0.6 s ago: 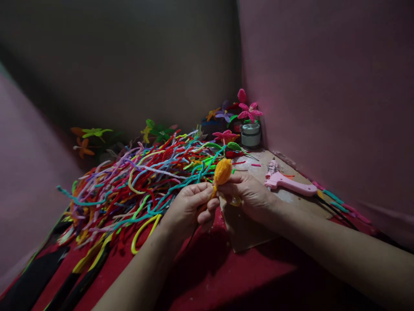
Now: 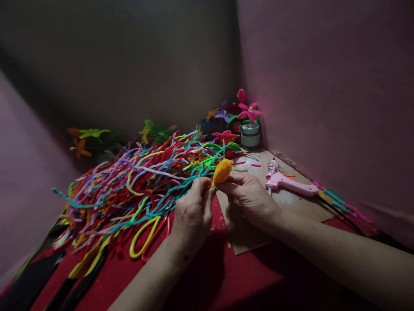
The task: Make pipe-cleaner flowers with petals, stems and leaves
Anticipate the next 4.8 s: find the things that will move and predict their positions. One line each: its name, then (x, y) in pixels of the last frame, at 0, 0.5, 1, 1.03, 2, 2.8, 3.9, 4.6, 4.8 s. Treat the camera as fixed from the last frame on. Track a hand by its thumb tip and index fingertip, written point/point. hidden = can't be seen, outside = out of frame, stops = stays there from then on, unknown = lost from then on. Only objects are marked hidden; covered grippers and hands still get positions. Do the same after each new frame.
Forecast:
left hand: (212, 192)/(216, 189) (215, 186)/(216, 190) (216, 189)/(216, 196) (216, 189)/(216, 196) (216, 190)/(219, 192) (218, 191)/(220, 199) (220, 189)/(217, 199) (216, 188)/(214, 196) (216, 188)/(214, 196)
right hand: (219, 182)/(213, 184) (219, 185)/(215, 187) (220, 190)/(217, 188) (220, 191)/(217, 187) (220, 181)/(215, 180) (219, 189)/(218, 188) (221, 184)/(220, 186) stops

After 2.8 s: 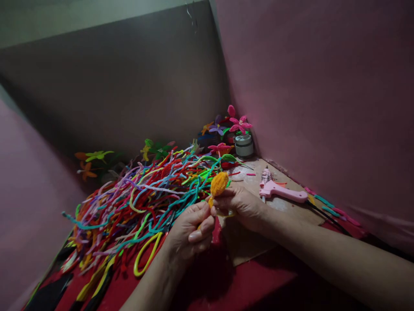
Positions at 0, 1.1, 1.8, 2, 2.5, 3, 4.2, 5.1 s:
orange pipe-cleaner flower: (218, 187) (215, 184) (216, 183) (216, 183) (215, 184) (230, 165) (205, 183) (207, 184)
clear tape roll: (226, 212) (226, 208) (227, 206) (228, 206) (226, 208) (231, 189) (212, 205) (209, 208)
left hand: (212, 205)/(215, 213) (215, 203)/(212, 212) (211, 202)/(210, 210) (211, 202)/(210, 210) (211, 203)/(212, 211) (198, 192)/(205, 198) (207, 197)/(207, 196) (200, 203)/(205, 205)
right hand: (213, 203)/(212, 203) (214, 198)/(215, 200) (215, 201)/(214, 201) (215, 201)/(216, 201) (214, 201)/(214, 204) (228, 175)/(227, 173) (202, 196)/(205, 203) (205, 204)/(202, 196)

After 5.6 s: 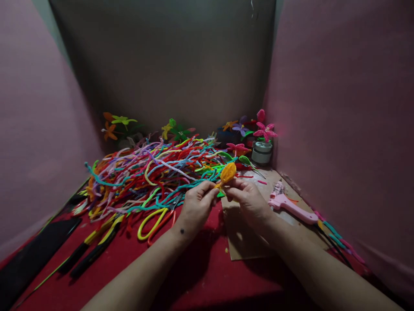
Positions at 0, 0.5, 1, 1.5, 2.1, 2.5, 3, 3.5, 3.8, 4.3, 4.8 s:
clear tape roll: (233, 197) (233, 200) (233, 201) (234, 202) (230, 201) (229, 201) (233, 197) (227, 203) (227, 205) (232, 199) (230, 202)
left hand: (220, 190)/(220, 196) (221, 190)/(222, 196) (221, 191)/(223, 199) (220, 193)/(222, 198) (222, 189)/(219, 199) (220, 191)/(219, 200) (227, 194)/(222, 201) (222, 190)/(218, 199) (222, 189)/(215, 200) (219, 190)/(220, 196) (217, 191)/(211, 205)
right hand: (225, 192)/(220, 187) (222, 192)/(220, 185) (222, 192)/(221, 187) (223, 189)/(222, 188) (222, 187)/(221, 188) (222, 190)/(219, 185) (223, 188)/(223, 189) (222, 192)/(218, 187) (222, 192)/(221, 188) (227, 183)/(226, 184) (228, 185)/(225, 182)

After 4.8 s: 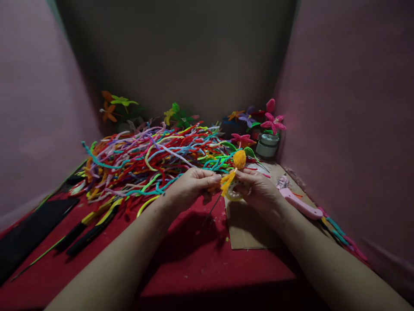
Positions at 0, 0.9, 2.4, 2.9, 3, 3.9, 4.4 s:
orange pipe-cleaner flower: (237, 165) (233, 168) (244, 163) (246, 163) (246, 163) (241, 167) (243, 166)
scissors with red and yellow handles: (149, 204) (167, 205) (177, 225) (183, 221) (183, 221) (203, 215) (205, 212)
left hand: (223, 179)/(215, 192) (166, 209)/(163, 207) (181, 228)/(186, 223) (190, 223)/(198, 210) (188, 224)/(197, 211) (195, 222)/(203, 211) (192, 217)/(198, 214)
right hand: (234, 173)/(230, 170) (229, 179)/(229, 177) (234, 178)/(234, 174) (236, 179)/(237, 175) (235, 179)/(236, 175) (230, 183)/(228, 178) (231, 181)/(230, 178)

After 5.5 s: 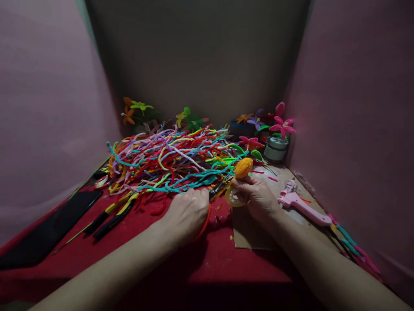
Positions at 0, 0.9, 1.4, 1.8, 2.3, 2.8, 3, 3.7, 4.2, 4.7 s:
orange pipe-cleaner flower: (242, 170) (244, 168) (238, 169) (235, 172) (233, 169) (236, 172) stops
scissors with red and yellow handles: (210, 201) (172, 200) stops
left hand: (201, 202)/(203, 204) (206, 187)/(209, 176) (223, 185)/(224, 195) (223, 187)/(224, 194) (224, 184)/(225, 192) (223, 188)/(224, 193) (227, 190)/(227, 197) (227, 189)/(228, 198) (227, 191)/(229, 195) (226, 187)/(225, 194)
right hand: (232, 182)/(234, 183) (234, 181)/(236, 181) (232, 182)/(228, 181) (227, 186)/(224, 184) (228, 188)/(223, 184) (227, 187)/(225, 185) (227, 188)/(228, 184) stops

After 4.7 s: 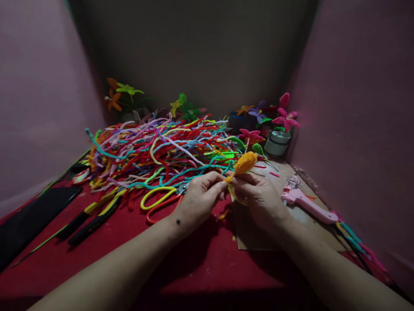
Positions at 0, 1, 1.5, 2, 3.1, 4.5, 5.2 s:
left hand: (229, 182)/(228, 191) (230, 182)/(228, 190) (231, 188)/(232, 194) (231, 184)/(232, 193) (229, 183)/(228, 191) (223, 188)/(224, 197) (229, 187)/(231, 196)

